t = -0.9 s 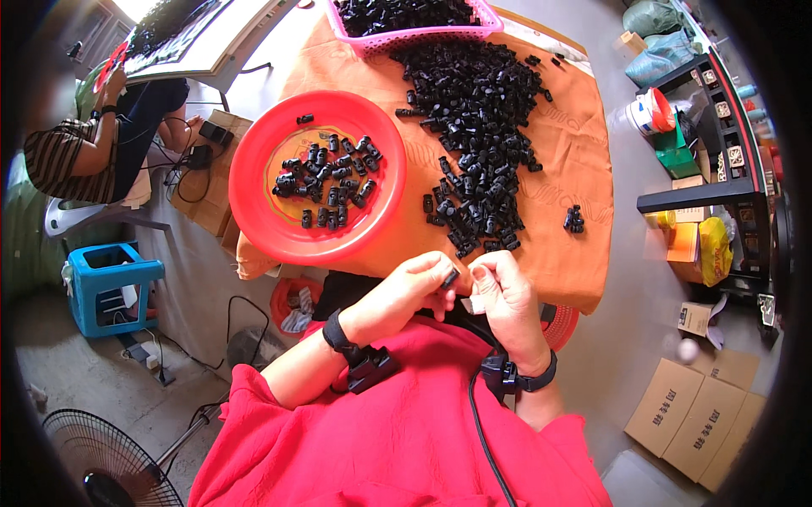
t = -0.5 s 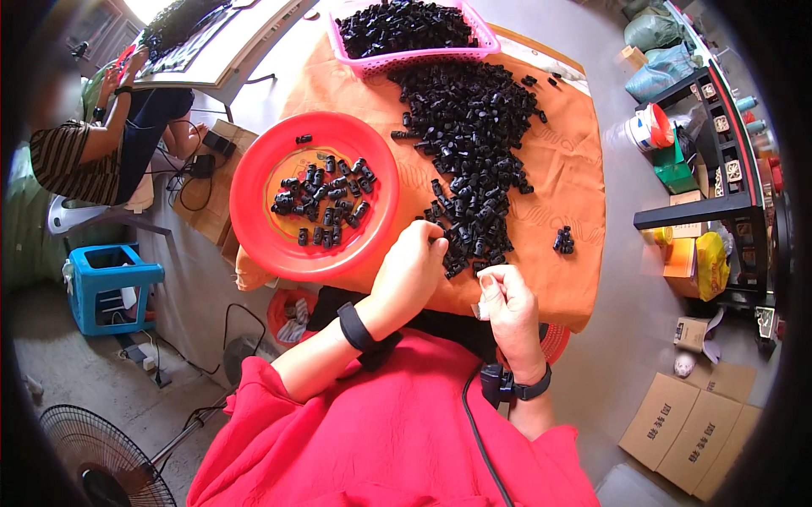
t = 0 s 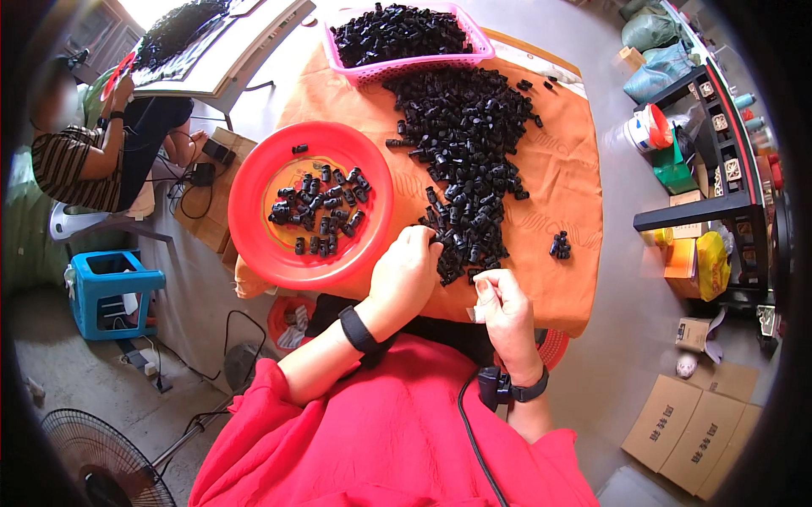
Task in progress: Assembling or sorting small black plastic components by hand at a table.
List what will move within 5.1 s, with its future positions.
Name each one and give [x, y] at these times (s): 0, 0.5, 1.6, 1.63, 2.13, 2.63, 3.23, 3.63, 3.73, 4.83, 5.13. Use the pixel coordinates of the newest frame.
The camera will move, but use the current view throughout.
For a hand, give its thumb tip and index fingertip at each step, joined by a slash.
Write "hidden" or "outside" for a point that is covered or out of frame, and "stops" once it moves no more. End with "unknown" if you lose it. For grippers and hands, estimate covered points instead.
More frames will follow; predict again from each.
small black plastic component: [435, 240] [460, 276] [459, 294] [459, 294] [460, 288] [455, 288] [457, 290] [456, 295] [456, 295] [449, 297] [449, 301]
small flat metal scraper blade: [475, 313] [469, 315] [466, 321] [466, 322] [461, 330] [462, 333] [461, 336] [463, 335] [464, 337] [458, 339] [456, 333]
left hand: [435, 249]/[426, 234] [453, 277]/[462, 282] [452, 288]/[454, 299] [451, 288]/[453, 299] [451, 282]/[449, 290] [444, 283]/[452, 291] stops
right hand: [480, 282]/[476, 283] [473, 280]/[469, 264] [467, 287]/[463, 281] [468, 286]/[463, 281] [456, 304]/[465, 271] [459, 302]/[463, 269] [455, 304]/[462, 270] [466, 300]/[464, 279] [467, 303]/[465, 285] [451, 308]/[455, 282] [459, 297]/[454, 288]

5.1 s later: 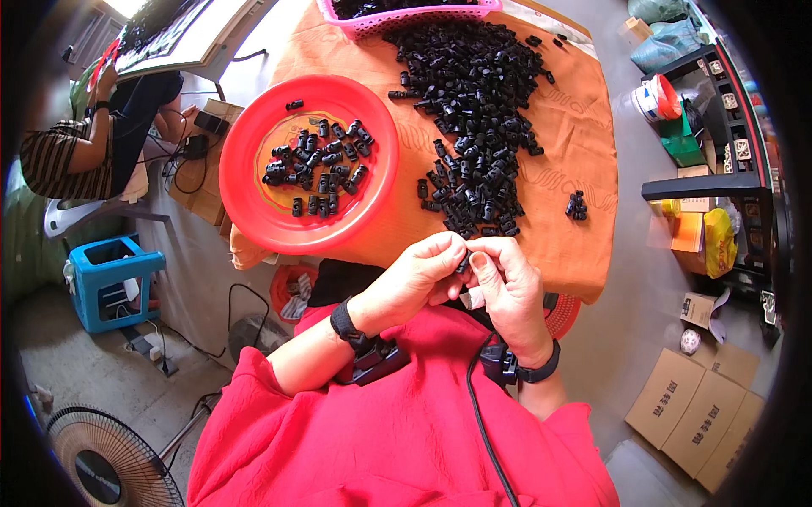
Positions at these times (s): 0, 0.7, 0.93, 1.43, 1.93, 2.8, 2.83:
small flat metal scraper blade: [472, 298] [464, 271] [463, 271] [461, 271] [494, 266] [464, 298] [464, 297]
right hand: [475, 258]/[468, 248] [482, 241]/[485, 223] [481, 241]/[484, 223] [480, 242]/[482, 225] [513, 234]/[511, 219] [460, 264]/[464, 259] [461, 263]/[464, 258]

